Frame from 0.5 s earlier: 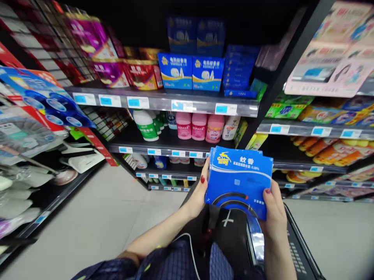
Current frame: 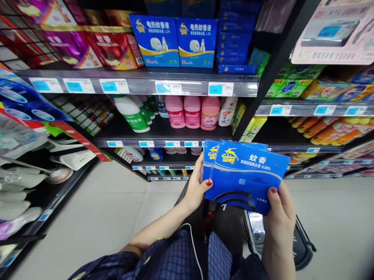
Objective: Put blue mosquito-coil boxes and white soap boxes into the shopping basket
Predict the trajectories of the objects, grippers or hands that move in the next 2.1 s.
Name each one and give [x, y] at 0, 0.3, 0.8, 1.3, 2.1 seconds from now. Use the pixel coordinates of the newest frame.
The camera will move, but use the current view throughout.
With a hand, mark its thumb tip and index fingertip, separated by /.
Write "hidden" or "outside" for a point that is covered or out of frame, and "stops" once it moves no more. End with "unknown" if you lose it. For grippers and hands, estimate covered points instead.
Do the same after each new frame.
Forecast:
blue mosquito-coil box: [248, 178] [265, 193] [358, 242] [331, 220] [304, 197]
left hand: [211, 176]/[210, 151] [200, 162]/[200, 159] [199, 162]/[196, 156] [199, 160]/[198, 158] [199, 163]/[199, 159]
right hand: [269, 186]/[261, 176] [288, 187]/[278, 185] [299, 205]/[308, 213] unknown

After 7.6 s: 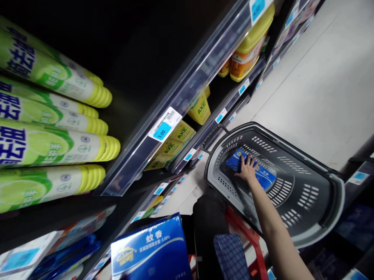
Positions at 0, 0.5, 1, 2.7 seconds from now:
blue mosquito-coil box: [252, 170] [298, 230] hidden hidden
right hand: [236, 173]/[243, 156] [241, 276]/[221, 242] unknown

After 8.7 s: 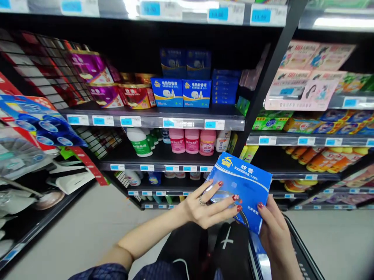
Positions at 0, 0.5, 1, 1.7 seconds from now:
blue mosquito-coil box: [238, 191] [227, 207] [223, 218] [208, 218]
left hand: [228, 215]/[236, 208] [206, 193]/[214, 187] [204, 190]/[217, 203] [202, 189]/[208, 201]
right hand: [260, 200]/[253, 186] [242, 218]/[241, 205] [253, 233]/[238, 213] [246, 232]/[235, 219]

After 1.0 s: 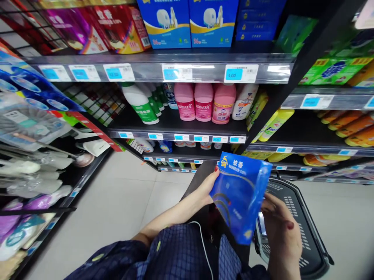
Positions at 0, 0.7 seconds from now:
blue mosquito-coil box: [240, 194] [223, 193]
left hand: [220, 164]/[233, 178] [217, 164]/[222, 175]
right hand: [283, 221]/[261, 193] [271, 215]/[255, 197]

